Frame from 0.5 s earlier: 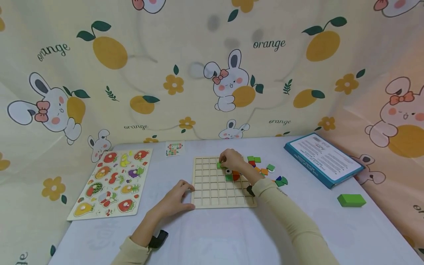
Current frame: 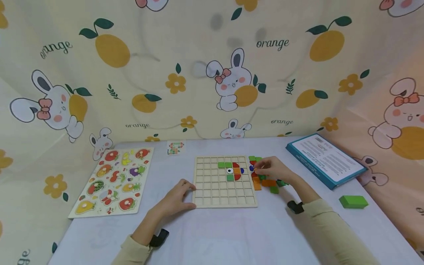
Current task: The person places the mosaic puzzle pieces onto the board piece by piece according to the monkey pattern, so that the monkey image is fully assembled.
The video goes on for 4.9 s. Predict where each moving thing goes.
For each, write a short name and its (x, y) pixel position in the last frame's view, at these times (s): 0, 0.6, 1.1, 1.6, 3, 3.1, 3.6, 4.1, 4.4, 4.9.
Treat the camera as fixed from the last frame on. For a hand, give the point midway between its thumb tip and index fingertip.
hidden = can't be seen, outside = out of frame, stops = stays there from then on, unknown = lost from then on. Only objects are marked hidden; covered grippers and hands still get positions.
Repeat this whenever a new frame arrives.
light green square tile: (274, 190) (274, 191) (272, 190) (233, 163) (214, 166) stops
right hand: (257, 169) (276, 190) (274, 187) (234, 165) (217, 164) (218, 163) (252, 160) (256, 163) (255, 163) (255, 159)

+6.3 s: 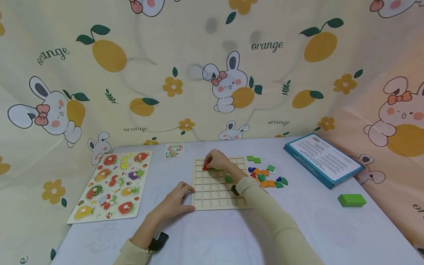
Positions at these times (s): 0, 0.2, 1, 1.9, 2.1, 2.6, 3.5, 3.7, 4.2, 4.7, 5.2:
orange square tile: (266, 173) (266, 173) (266, 173) (265, 172) (265, 172) (249, 160) (206, 172) stops
right hand: (209, 166) (210, 167) (223, 161) (268, 172) (268, 173) (250, 160) (209, 171) (209, 172) (208, 173) (210, 172) (233, 164)

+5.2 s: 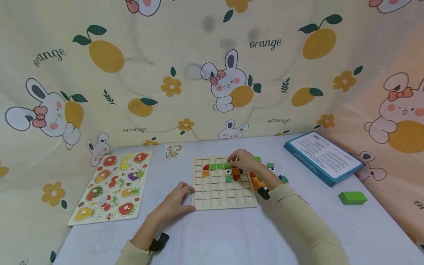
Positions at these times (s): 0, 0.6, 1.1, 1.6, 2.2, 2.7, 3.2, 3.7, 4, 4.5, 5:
dark blue semicircle tile: (280, 177) hidden hidden (270, 170) (271, 170) (230, 162) (210, 163) (199, 169) (199, 172) stops
right hand: (233, 163) (275, 173) (278, 176) (274, 174) (272, 172) (233, 160) (213, 158) (203, 167) (202, 171) stops

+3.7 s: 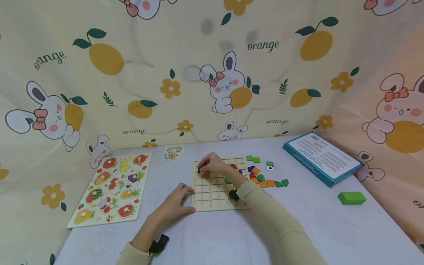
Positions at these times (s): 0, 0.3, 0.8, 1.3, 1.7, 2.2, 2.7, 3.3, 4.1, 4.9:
right hand: (203, 169) (201, 173) (202, 174) (202, 174) (202, 176) (201, 176) (201, 176) (203, 172) (267, 173) (272, 170)

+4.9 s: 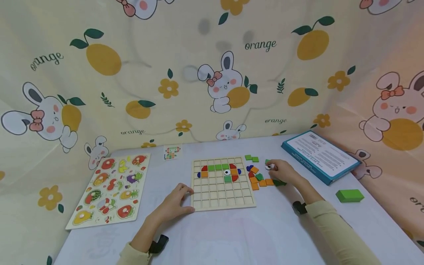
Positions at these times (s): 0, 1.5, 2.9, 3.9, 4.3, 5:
white eye tile with black dot: (269, 166) (217, 170) (212, 173) stops
right hand: (270, 169) (220, 169) (234, 170) (256, 176) (266, 182) (270, 181)

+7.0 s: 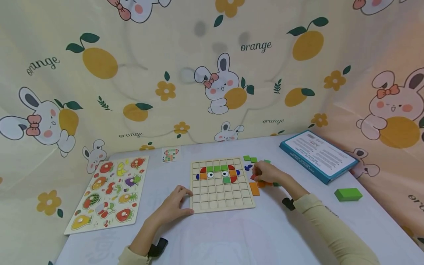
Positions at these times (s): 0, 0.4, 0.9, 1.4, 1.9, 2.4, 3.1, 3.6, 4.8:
red quarter-circle tile: (253, 177) (233, 177) (206, 180) (204, 181) stops
right hand: (257, 176) (236, 172) (209, 177) (207, 180) (208, 181) (207, 193) (206, 193) (208, 191) (253, 184)

